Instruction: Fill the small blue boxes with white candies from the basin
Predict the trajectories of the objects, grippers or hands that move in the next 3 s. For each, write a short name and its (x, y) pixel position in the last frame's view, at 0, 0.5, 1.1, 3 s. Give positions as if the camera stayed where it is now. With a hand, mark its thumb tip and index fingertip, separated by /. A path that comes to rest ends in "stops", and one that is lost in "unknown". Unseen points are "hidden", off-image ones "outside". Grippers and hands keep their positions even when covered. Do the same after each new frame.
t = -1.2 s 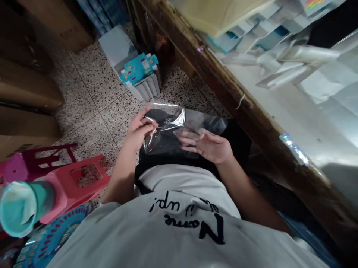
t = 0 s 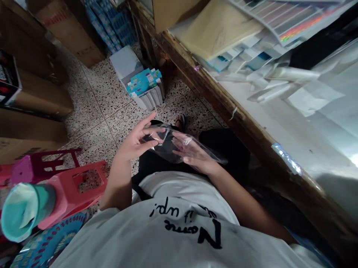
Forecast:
clear plastic bag: (179, 147) (179, 137) (178, 126) outside
left hand: (158, 142)/(156, 113) (135, 129)/(136, 117) (163, 135)/(164, 121) unknown

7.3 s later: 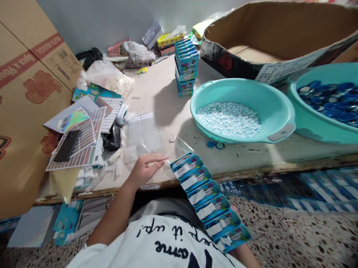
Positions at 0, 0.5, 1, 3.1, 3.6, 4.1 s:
clear plastic bag: (168, 153) (160, 146) (164, 145) (165, 145) (148, 150) (152, 149)
tray of small blue boxes: hidden (203, 200) (194, 201) (149, 220) (147, 210) (153, 200)
left hand: (164, 161)/(169, 158) (175, 160)/(176, 159) (173, 159)/(178, 156) unknown

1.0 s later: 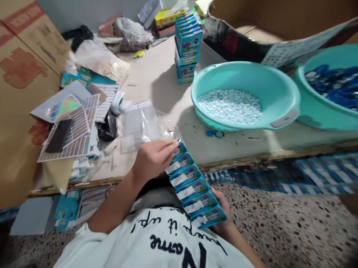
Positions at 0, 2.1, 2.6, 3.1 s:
clear plastic bag: (163, 132) (165, 132) (147, 138) (151, 138)
tray of small blue boxes: (193, 188) (149, 207) (147, 197) (153, 188)
right hand: (207, 186)/(206, 190) (166, 224)/(177, 162) (160, 203)/(161, 163) (170, 182)/(167, 162)

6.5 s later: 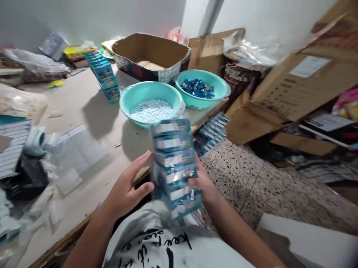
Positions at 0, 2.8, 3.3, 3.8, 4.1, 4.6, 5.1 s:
tray of small blue boxes: (101, 69) (104, 69) (91, 78) (139, 145) (138, 146) (139, 142) (136, 137)
clear plastic bag: hidden hidden hidden hidden (83, 152) (84, 152) (52, 175)
left hand: (151, 179)/(148, 154) (90, 58)/(104, 68) unknown
right hand: (187, 183)/(183, 150) (107, 58)/(104, 64) (99, 79)/(97, 85) (145, 147)/(142, 142) (152, 163)/(162, 140) (139, 167)/(157, 138) (101, 187)/(94, 168)

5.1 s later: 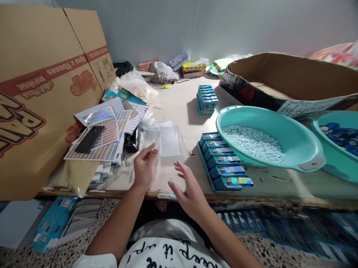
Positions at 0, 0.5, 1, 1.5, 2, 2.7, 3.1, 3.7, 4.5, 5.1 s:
clear plastic bag: (148, 149) (156, 147) (152, 158) (155, 176) (158, 177) (161, 172) (159, 178) (158, 160) (147, 153) (149, 148)
left hand: (156, 149)/(153, 144) (157, 156)/(158, 158) (137, 161)/(139, 161) (158, 174)/(165, 165) (134, 158)/(131, 156) (138, 157)/(133, 161) (134, 159)/(130, 162) (125, 151)/(121, 156) (115, 149)/(118, 156) (115, 146)/(118, 153)
right hand: (172, 182)/(174, 164) (166, 167)/(164, 163) (169, 158)/(167, 159) (164, 175)/(159, 173) (175, 172)/(171, 171) (184, 167)/(183, 164) (180, 168)/(183, 166) (180, 156)/(183, 160) (165, 149)/(170, 148) (165, 151)/(164, 155)

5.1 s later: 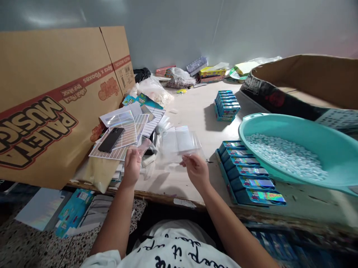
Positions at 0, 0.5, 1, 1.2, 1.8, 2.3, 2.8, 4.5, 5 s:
clear plastic bag: (167, 153) (168, 145) (172, 148) (172, 151) (167, 149) (168, 148) (168, 151) (168, 203) (154, 187)
left hand: (137, 148)/(138, 155) (143, 158)/(146, 157) (153, 153)/(158, 150) (154, 155)/(162, 147) (146, 149)/(151, 137) (144, 148)/(146, 134) (150, 150)/(151, 139) (132, 176)/(153, 183) unknown
right hand: (183, 157)/(181, 161) (188, 141)/(185, 142) (190, 145)/(192, 140) (187, 148)/(197, 142) (185, 156)/(181, 157) (179, 149)/(187, 136) (181, 147)/(185, 143) (244, 241)/(218, 252) (165, 193)/(155, 185)

